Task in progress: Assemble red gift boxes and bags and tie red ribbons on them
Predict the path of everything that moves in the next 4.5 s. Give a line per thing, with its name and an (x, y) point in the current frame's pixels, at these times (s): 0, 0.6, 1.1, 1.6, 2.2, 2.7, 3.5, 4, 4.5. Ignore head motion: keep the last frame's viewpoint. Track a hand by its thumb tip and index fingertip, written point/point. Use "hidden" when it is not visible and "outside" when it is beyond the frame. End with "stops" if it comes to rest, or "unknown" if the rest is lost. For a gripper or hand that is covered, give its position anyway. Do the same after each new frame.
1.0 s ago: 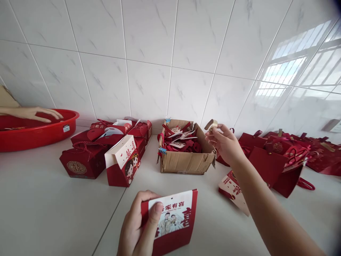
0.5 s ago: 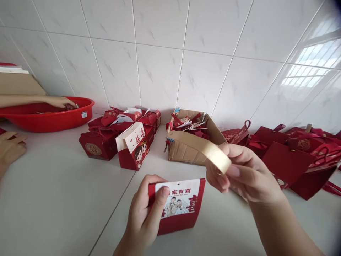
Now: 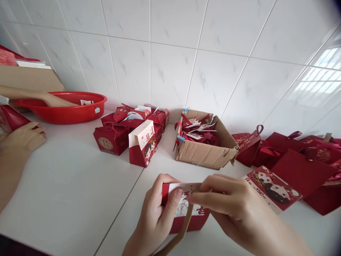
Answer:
red gift box with white family portrait panel: (185, 210) (185, 208) (186, 209) (183, 206) (179, 199) (175, 195) stops
gold ribbon strap: (182, 229) (177, 226) (159, 224) (158, 198) (163, 191) (158, 215) (151, 233) (149, 236) (149, 233)
left hand: (177, 188)/(179, 188) (180, 188)/(181, 192) (181, 190)/(182, 194) (176, 192)/(179, 189) (149, 186)/(150, 170) (161, 216)/(173, 201) (170, 208)/(181, 206) (175, 206)/(178, 214) (175, 208)/(181, 213)
right hand: (207, 195)/(187, 204) (204, 189)/(187, 193) (203, 191)/(191, 198) (190, 185)/(190, 190) (200, 194)/(191, 194) (196, 206)/(188, 204) (190, 218)/(182, 217) (190, 220)/(181, 217) (186, 220)/(182, 218)

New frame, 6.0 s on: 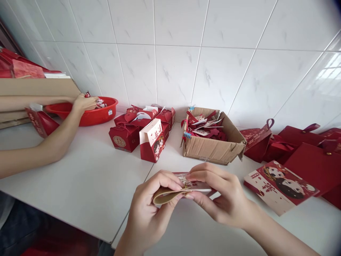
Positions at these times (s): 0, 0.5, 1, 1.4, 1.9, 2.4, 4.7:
red gift box with white family portrait panel: (188, 183) (187, 183) (189, 184) (189, 184) (187, 184) (187, 190) (178, 221)
gold ribbon strap: (166, 197) (167, 196) (167, 195) (167, 195) (166, 195) (168, 192) (181, 195)
left hand: (180, 190)/(179, 195) (179, 190)/(179, 195) (178, 189)/(178, 193) (177, 189)/(178, 192) (178, 189)/(178, 192) (177, 188)/(179, 189) (175, 203)/(167, 179)
right hand: (190, 196)/(186, 184) (188, 197)/(185, 188) (187, 194)/(185, 188) (185, 193)/(185, 187) (188, 194)/(183, 189) (192, 189)/(182, 187) (182, 212)/(188, 208)

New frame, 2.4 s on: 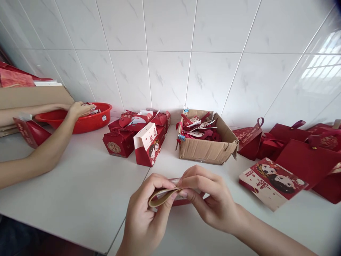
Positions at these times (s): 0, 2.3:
red gift box with white family portrait panel: (180, 193) (170, 225)
gold ribbon strap: (161, 197) (173, 199)
left hand: (171, 192)/(173, 193) (168, 207)/(158, 184)
right hand: (185, 192)/(175, 191) (175, 215)/(181, 212)

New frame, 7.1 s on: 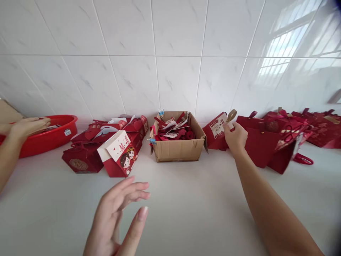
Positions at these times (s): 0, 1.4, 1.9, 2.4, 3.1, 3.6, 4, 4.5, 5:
red gift box with white family portrait panel: (217, 132) (207, 135) stops
gold ribbon strap: (232, 115) (209, 120) stops
cardboard box of ribbons and tags: (177, 138) (172, 139) (173, 141) (174, 142) (173, 140) (169, 148) stops
red ribbon strap: hidden hidden hidden hidden (183, 154) (171, 162) (164, 239) (158, 242) (150, 243)
left hand: (143, 201)/(136, 183) (166, 192)/(159, 170) (168, 193)/(170, 183) (167, 192)/(170, 182) (168, 194)/(169, 174) (158, 188)/(156, 175) (151, 208)/(153, 197) (157, 211)/(161, 211) (154, 203)/(161, 204)
right hand: (225, 124)/(228, 130) (188, 173)/(187, 179) (189, 147)/(183, 150) (186, 158)/(176, 156) (189, 149)/(185, 149) (192, 155)/(187, 158) (177, 202)/(170, 224) (165, 214)/(161, 232) (157, 215)/(155, 215)

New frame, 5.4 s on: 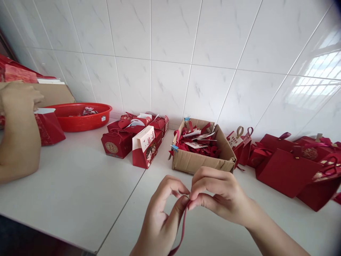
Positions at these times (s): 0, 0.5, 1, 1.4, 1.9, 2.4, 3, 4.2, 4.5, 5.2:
red ribbon strap: (183, 228) (180, 226) (177, 222) (176, 223) (174, 221) (175, 219) (176, 215) (188, 168) (194, 166) (188, 168)
red gift box with cartoon couple and cream flap: (144, 148) (144, 148) (144, 148) (144, 148) (144, 148) (144, 148) (144, 148) (145, 146) (144, 147) (176, 180)
left hand: (185, 193)/(188, 200) (182, 191)/(184, 199) (179, 189)/(181, 192) (177, 188)/(178, 192) (175, 191)/(182, 195) (173, 191)/(181, 194) (173, 188)/(179, 192) (148, 159)/(145, 153) (140, 144)/(131, 142) (166, 161)/(158, 142)
right hand: (191, 206)/(192, 204) (188, 202)/(190, 200) (185, 196)/(188, 195) (186, 201)/(185, 197) (185, 200)/(181, 195) (184, 201)/(181, 198) (182, 196)/(180, 194) (195, 165)/(193, 168) (205, 164)/(202, 167) (195, 171)/(194, 171)

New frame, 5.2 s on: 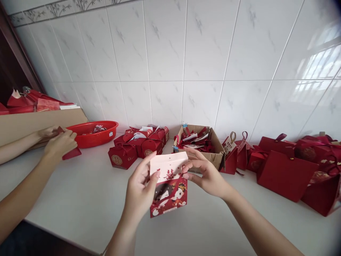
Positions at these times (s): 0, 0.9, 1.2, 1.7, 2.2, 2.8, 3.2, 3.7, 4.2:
red ribbon strap: (177, 173) hidden hidden hidden (163, 186) (157, 188) (136, 197) (152, 209) (155, 207)
red gift box with cartoon couple and cream flap: (169, 185) (158, 189) (158, 189) (157, 191) (162, 196) (165, 195) (145, 210) (148, 196) (151, 195)
left hand: (159, 168)/(154, 153) (161, 179)/(161, 183) (162, 181)/(162, 184) (163, 182)/(166, 184) (165, 185)/(163, 175) (148, 192)/(146, 195) (132, 193)/(116, 196) (157, 205)/(163, 197) (162, 199)/(165, 199)
right hand: (183, 176)/(183, 176) (172, 184)/(170, 184) (172, 183)/(169, 183) (172, 182)/(172, 181) (176, 176)/(185, 178) (177, 179)/(187, 180) (168, 213)/(173, 214) (173, 214)/(171, 220) (172, 212)/(173, 218)

